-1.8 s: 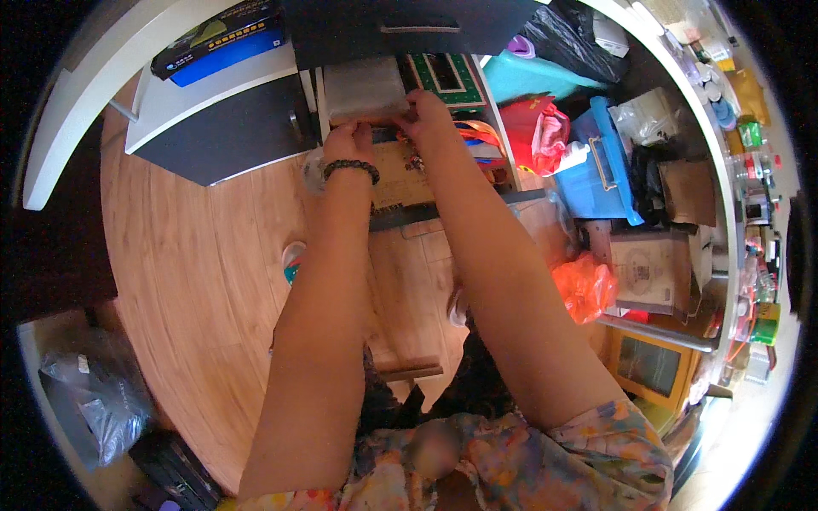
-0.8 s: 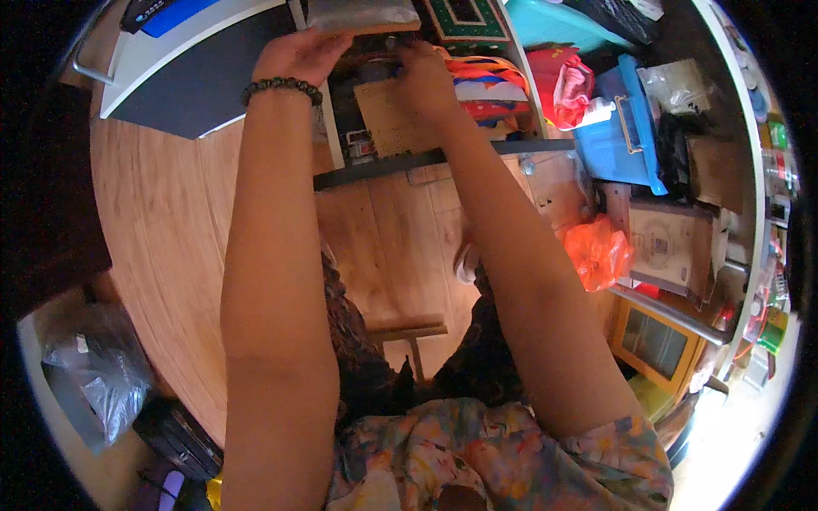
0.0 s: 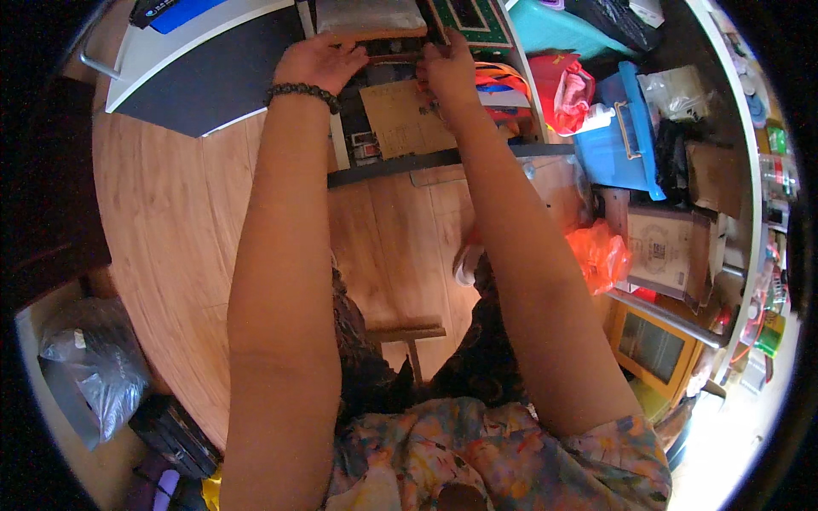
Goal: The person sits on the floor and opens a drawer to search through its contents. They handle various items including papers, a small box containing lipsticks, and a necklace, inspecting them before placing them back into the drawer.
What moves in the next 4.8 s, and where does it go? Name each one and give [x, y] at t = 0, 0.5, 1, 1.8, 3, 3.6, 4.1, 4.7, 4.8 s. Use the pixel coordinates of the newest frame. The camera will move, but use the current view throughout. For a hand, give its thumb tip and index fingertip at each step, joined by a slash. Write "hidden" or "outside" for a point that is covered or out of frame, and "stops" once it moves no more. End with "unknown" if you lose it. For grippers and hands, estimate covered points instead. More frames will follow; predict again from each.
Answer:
translucent white plastic sleeve: [369, 15] [362, 21] [372, 18] [371, 22] [480, 100] [553, 383] [545, 360] [527, 399] [521, 399]
brown wooden box: [377, 34] [369, 51] [374, 49] [380, 35] stops
left hand: [330, 33]/[340, 30] [343, 47]/[352, 44] [343, 53]/[348, 54] [355, 67]/[357, 65] [462, 116]/[456, 93] [494, 344]/[509, 298] [489, 348]/[515, 310] [488, 362]/[515, 332] [490, 365]/[515, 336]
right hand: [423, 48]/[437, 35] [411, 48]/[413, 27] [406, 61]/[406, 42] [388, 64]/[394, 52] [517, 173]/[522, 131] [582, 411]/[582, 413] [638, 410]/[642, 409] [574, 405]/[575, 390] [569, 402]/[575, 385]

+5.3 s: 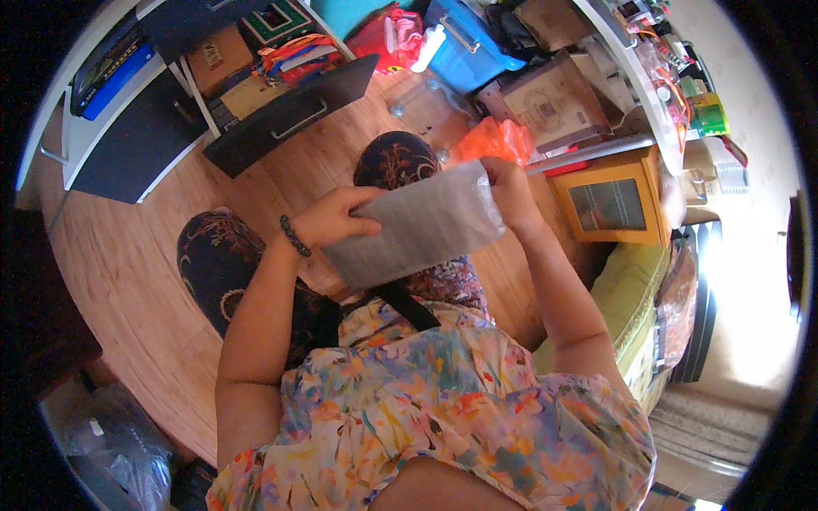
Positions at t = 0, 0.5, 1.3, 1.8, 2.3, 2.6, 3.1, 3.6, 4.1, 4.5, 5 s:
translucent white plastic sleeve: [413, 226] [409, 230] [414, 183] [361, 166] [345, 166] [363, 168] [404, 182] [409, 177] [397, 170] [420, 183] [347, 139]
black plate with cutouts: hidden hidden hidden [465, 188] [466, 186] [473, 188] [492, 194] hidden hidden hidden hidden
left hand: [381, 232]/[395, 205] [381, 233]/[393, 208] [339, 166]/[340, 176] [278, 149]/[278, 150] [264, 150]/[268, 148] [281, 154]/[285, 147] [325, 166]/[333, 161] [343, 166]/[355, 163] [335, 160]/[348, 155] [359, 175]/[364, 162] [287, 123]/[293, 109]
right hand: [467, 183]/[469, 180] [461, 212]/[459, 195] [470, 195]/[464, 171] [504, 198]/[497, 168] [511, 202]/[503, 170] [509, 199]/[502, 168] [491, 193]/[487, 164] [476, 178]/[470, 163] [470, 186]/[461, 169] [494, 185]/[489, 151] [407, 122]/[399, 103]

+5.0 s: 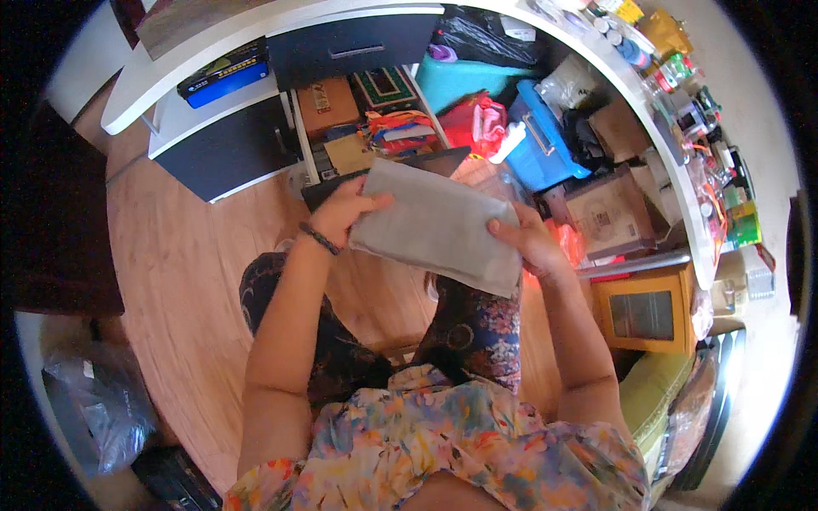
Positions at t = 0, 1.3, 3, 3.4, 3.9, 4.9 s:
translucent white plastic sleeve: [437, 226] [324, 106] stops
left hand: [388, 197]/[392, 183] [330, 138]/[329, 130] [332, 141]/[332, 133] [335, 140]/[336, 134] [342, 146]/[341, 138] [336, 145]/[338, 136]
right hand: [490, 225]/[485, 204] [360, 115]/[363, 103] [384, 115]/[382, 104] [392, 109]/[387, 91] [384, 121]/[380, 100] [388, 101]/[386, 83]

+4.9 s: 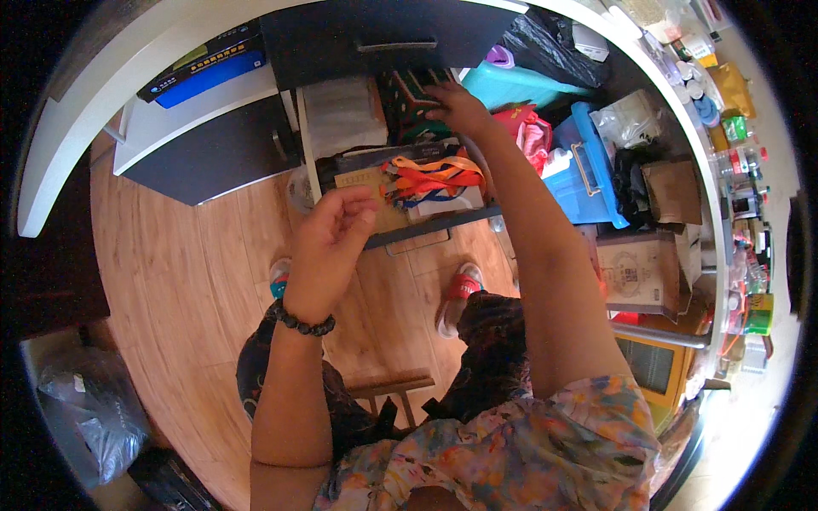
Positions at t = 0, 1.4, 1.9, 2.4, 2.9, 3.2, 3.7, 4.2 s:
left hand: [368, 213]/[370, 193] [383, 208]/[381, 193] [385, 212]/[380, 192] [389, 256]/[380, 233] [393, 258]/[381, 237] [394, 261]/[380, 241] [396, 262]/[384, 245] [399, 267]/[386, 238]
right hand: [431, 113]/[430, 88] [444, 108]/[450, 111] [451, 102]/[453, 106] [448, 110]/[452, 112] [410, 129]/[429, 101] [402, 123]/[412, 101] [402, 75]/[399, 69] [410, 82]/[412, 75]

